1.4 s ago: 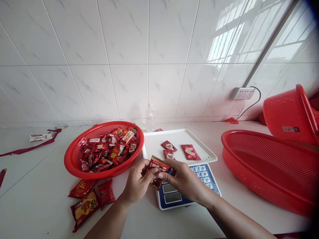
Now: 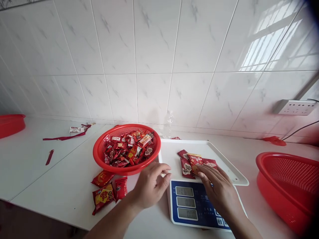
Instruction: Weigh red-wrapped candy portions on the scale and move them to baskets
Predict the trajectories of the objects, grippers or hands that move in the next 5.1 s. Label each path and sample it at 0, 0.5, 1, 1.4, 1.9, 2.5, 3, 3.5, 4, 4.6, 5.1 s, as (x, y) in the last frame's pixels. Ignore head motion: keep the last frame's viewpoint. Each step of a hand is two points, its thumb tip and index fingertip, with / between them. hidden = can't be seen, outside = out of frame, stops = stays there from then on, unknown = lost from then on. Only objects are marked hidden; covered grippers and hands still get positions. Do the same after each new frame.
left hand: (167, 174)/(171, 172) (106, 159)/(111, 157) (137, 148)/(130, 149) (140, 136)/(136, 140) (131, 165)/(133, 161) (139, 148)/(142, 142) (124, 163)/(124, 154) unknown
right hand: (199, 174)/(194, 168) (216, 184)/(206, 178) (216, 183)/(207, 180) (216, 183)/(207, 181) (215, 183)/(207, 182) (214, 183)/(206, 181) (213, 183)/(205, 182) (212, 184)/(205, 183) (212, 183)/(204, 183) (212, 183)/(204, 181) (213, 184)/(205, 185)

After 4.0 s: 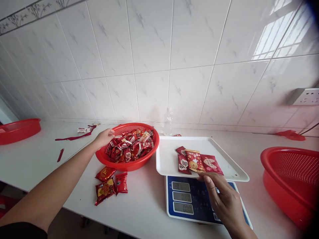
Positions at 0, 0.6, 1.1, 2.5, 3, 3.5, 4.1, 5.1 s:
small red and white patterned candy: hidden hidden (120, 136) (170, 137) (190, 138) (190, 138) (182, 134) (182, 134)
left hand: (118, 136)/(117, 134) (119, 139)/(118, 137) (121, 134)/(123, 130) (173, 143)/(174, 134) (171, 134)/(171, 130) (185, 143)/(187, 145) (184, 138)/(182, 135) (125, 164)/(128, 154)

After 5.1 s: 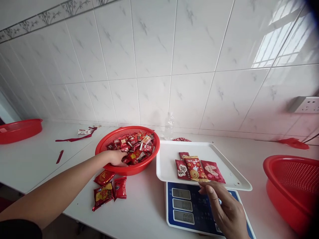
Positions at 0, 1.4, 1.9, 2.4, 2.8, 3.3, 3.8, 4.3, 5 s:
dark red packet with white heart: (182, 170) (182, 170) (182, 170) (182, 170) (182, 170) (182, 170) (182, 170) (188, 158) (254, 160)
left hand: (125, 168)/(127, 157) (126, 170)/(133, 163) (135, 141)/(137, 139) unknown
right hand: (207, 187)/(200, 186) (205, 187)/(198, 188) (205, 187)/(198, 187) (206, 187)/(199, 188) (206, 187)/(199, 191) (208, 186)/(201, 187) (182, 168)/(186, 152) (184, 161)/(185, 151) (245, 156)/(252, 144)

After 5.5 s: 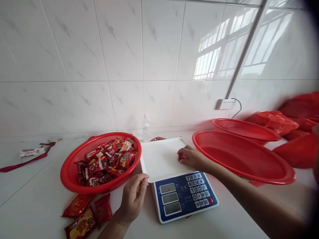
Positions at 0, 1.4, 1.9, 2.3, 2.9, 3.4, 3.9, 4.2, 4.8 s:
pinkish red flat packet: (181, 157) (224, 163) stops
red snack bag with cartoon print: hidden (137, 161) (151, 184) (141, 222) (90, 209) (63, 209) hidden hidden hidden
red packet with gold emblem: (78, 205) (78, 205) (78, 205) (78, 205) (69, 210) hidden hidden hidden hidden
plain red packet with small label: (103, 208) (103, 208) (103, 208) (103, 208) (105, 211) (73, 212) (69, 205) stops
left hand: (145, 181)/(150, 178) (139, 173)/(141, 174) (151, 186)/(153, 177) (131, 224)/(134, 209) (105, 214)/(96, 196) (68, 213)/(68, 196) (74, 175)/(77, 166) (101, 176)/(104, 163) (114, 152)/(112, 150)
right hand: (181, 158)/(177, 155) (142, 154)/(140, 151) (155, 172)/(154, 183) (173, 177)/(168, 182) (180, 178)/(176, 181) (178, 181)/(174, 184) stops

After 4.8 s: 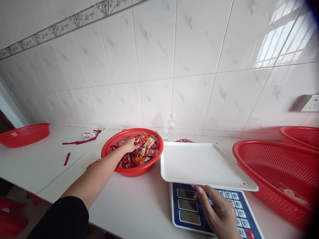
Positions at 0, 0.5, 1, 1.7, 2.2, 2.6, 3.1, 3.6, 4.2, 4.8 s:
dark red candy with checkered ends: hidden (144, 143) (193, 182) (192, 180) (130, 188) (113, 187) stops
red candy packet with white ends: hidden hidden hidden hidden hidden hidden hidden (140, 141) (185, 145) (192, 144)
left hand: (139, 144)/(138, 142) (145, 142)/(143, 138) (193, 176)/(189, 175) (192, 182)/(186, 175) (132, 188)/(132, 184) (113, 171)/(115, 170) (127, 166)/(133, 159) (141, 144)/(143, 138) (190, 155)/(184, 134) (178, 147)/(176, 137)
right hand: (198, 188)/(192, 190) (197, 188)/(191, 192) (199, 187)/(196, 194) (204, 193)/(194, 183) (198, 199)/(191, 191) (197, 188)/(188, 182) (199, 169)/(187, 159) (188, 161)/(178, 153) (189, 148)/(193, 139) (193, 144)/(193, 144)

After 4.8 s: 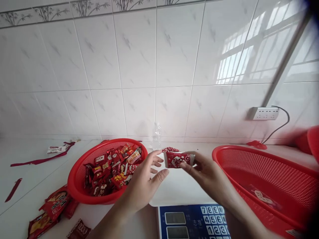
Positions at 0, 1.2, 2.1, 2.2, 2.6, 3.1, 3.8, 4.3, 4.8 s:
red candy packet with white ends: hidden hidden (162, 161) (164, 159) (180, 157) (192, 178) stops
red packet with yellow label: hidden hidden (148, 150) (152, 150) (153, 153) (170, 166) (181, 153) (176, 161) (173, 176)
small orange-red candy: hidden hidden (148, 162) (152, 162) (156, 166) (164, 184) (161, 177) (167, 183) (164, 184)
left hand: (164, 166)/(161, 153) (119, 189)/(129, 180) (150, 152)/(155, 149) (156, 153)/(161, 150) (155, 156)/(158, 152) (170, 165)/(175, 173) (162, 156)/(164, 153) (172, 163)/(170, 155) (169, 185)/(171, 172)
right hand: (179, 161)/(178, 159) (186, 164)/(181, 152) (168, 174)/(163, 156) (173, 168)/(165, 157) (187, 155)/(178, 152) (175, 167)/(169, 158) (185, 154)/(187, 157) (182, 160)/(185, 163) (190, 174)/(186, 176)

